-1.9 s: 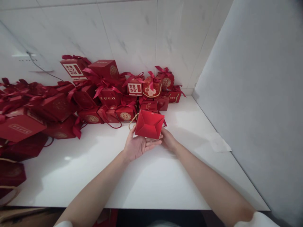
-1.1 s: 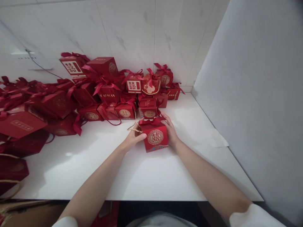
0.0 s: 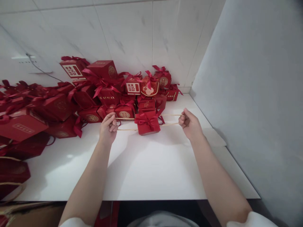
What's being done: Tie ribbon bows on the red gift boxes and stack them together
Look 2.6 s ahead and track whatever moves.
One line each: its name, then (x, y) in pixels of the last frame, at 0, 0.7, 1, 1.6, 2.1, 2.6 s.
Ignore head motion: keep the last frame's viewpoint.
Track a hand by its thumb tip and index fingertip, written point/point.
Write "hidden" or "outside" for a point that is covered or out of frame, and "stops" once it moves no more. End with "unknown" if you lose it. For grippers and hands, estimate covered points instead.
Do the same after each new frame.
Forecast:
red gift box with gold emblem and rope handles: (148, 123) (149, 128) (147, 127) (144, 129) (149, 136) (144, 142)
left hand: (115, 116)/(115, 114) (118, 117)/(119, 115) (139, 130)/(137, 117) (143, 139)/(134, 113) (145, 150)/(146, 123) (129, 126)/(133, 115)
right hand: (185, 108)/(184, 114) (182, 109)/(179, 113) (161, 131)/(164, 114) (168, 122)/(158, 123) (160, 124)/(155, 118) (173, 115)/(164, 119)

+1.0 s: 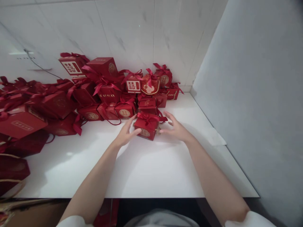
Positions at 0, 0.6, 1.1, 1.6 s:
red gift box with gold emblem and rope handles: (147, 125) (144, 128) (149, 134) (145, 140)
left hand: (139, 128)/(137, 115) (143, 137)/(134, 111) (145, 148)/(146, 121) (129, 124)/(133, 113)
right hand: (161, 130)/(164, 112) (169, 120)/(159, 121) (161, 122)/(155, 116) (173, 113)/(165, 117)

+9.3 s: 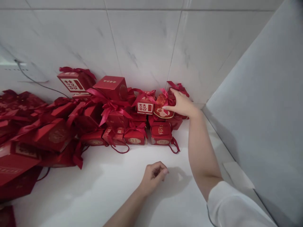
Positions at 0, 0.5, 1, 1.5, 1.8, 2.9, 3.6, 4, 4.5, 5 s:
orange-red patterned gift box with ribbon bow: (163, 107) (167, 110) (197, 137) (170, 171) (165, 167) (176, 185) (174, 176) (177, 176) (179, 176) (175, 176)
left hand: (167, 170)/(167, 175) (169, 172)/(167, 176) (156, 158)/(160, 157) (158, 165)/(158, 155) (157, 167)/(153, 166) (166, 183)/(162, 154) (163, 176)/(159, 152) (163, 175)/(162, 157) (158, 178)/(158, 156) (164, 175)/(163, 174)
right hand: (163, 110)/(171, 91) (167, 114)/(174, 94) (201, 137)/(206, 107) (176, 175)/(180, 145) (172, 172)/(169, 154) (187, 162)/(182, 153) (173, 177)/(178, 149) (175, 178)/(180, 151) (187, 169)/(186, 154) (179, 179)/(174, 178)

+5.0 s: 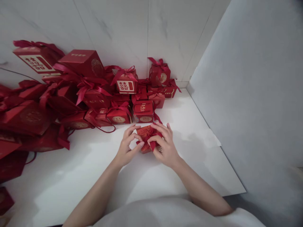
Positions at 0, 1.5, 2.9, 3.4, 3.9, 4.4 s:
orange-red patterned gift box with ribbon bow: (147, 139) (151, 138) (145, 132) (147, 134) stops
left hand: (142, 143)/(141, 142) (152, 148)/(155, 137) (145, 147)/(148, 143) (148, 144)/(148, 131) (148, 145)/(149, 134) (149, 147)/(152, 137)
right hand: (153, 143)/(149, 142) (167, 142)/(168, 143) (158, 140)/(158, 127) (159, 142)/(153, 144) (157, 145)/(151, 149) (158, 143)/(155, 136)

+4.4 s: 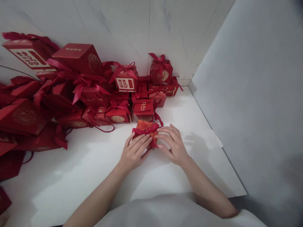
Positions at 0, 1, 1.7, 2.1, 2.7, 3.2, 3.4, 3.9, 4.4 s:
orange-red patterned gift box with ribbon bow: (147, 134) (146, 134) (144, 144) (146, 146) (147, 142) (145, 141) (145, 141) (144, 142) (142, 143)
left hand: (149, 148)/(152, 139) (148, 148)/(151, 140) (143, 167)/(149, 151) (128, 140)/(133, 137) (143, 144)/(142, 128) (139, 140)/(139, 127) (141, 139)/(139, 128) (140, 141)/(138, 130) (141, 139)/(137, 132)
right hand: (159, 145)/(156, 138) (156, 141)/(154, 129) (155, 139)/(149, 131) (151, 175)/(151, 140) (161, 146)/(158, 139) (153, 146)/(155, 130) (144, 153)/(155, 128) (143, 158)/(152, 129) (144, 157)/(146, 136)

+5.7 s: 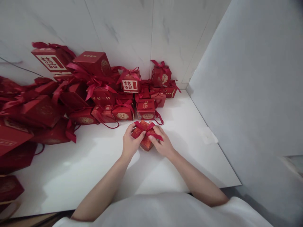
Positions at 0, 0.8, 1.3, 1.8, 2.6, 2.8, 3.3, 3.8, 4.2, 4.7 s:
orange-red patterned gift box with ribbon bow: (145, 135) (145, 135) (148, 132) (149, 129) stops
left hand: (145, 131)/(140, 124) (140, 148)/(140, 121) (142, 140)/(139, 119) (142, 139)/(137, 119) (137, 130)/(138, 119) stops
right hand: (150, 136)/(150, 122) (148, 151)/(162, 119) (151, 142)/(157, 121) unknown

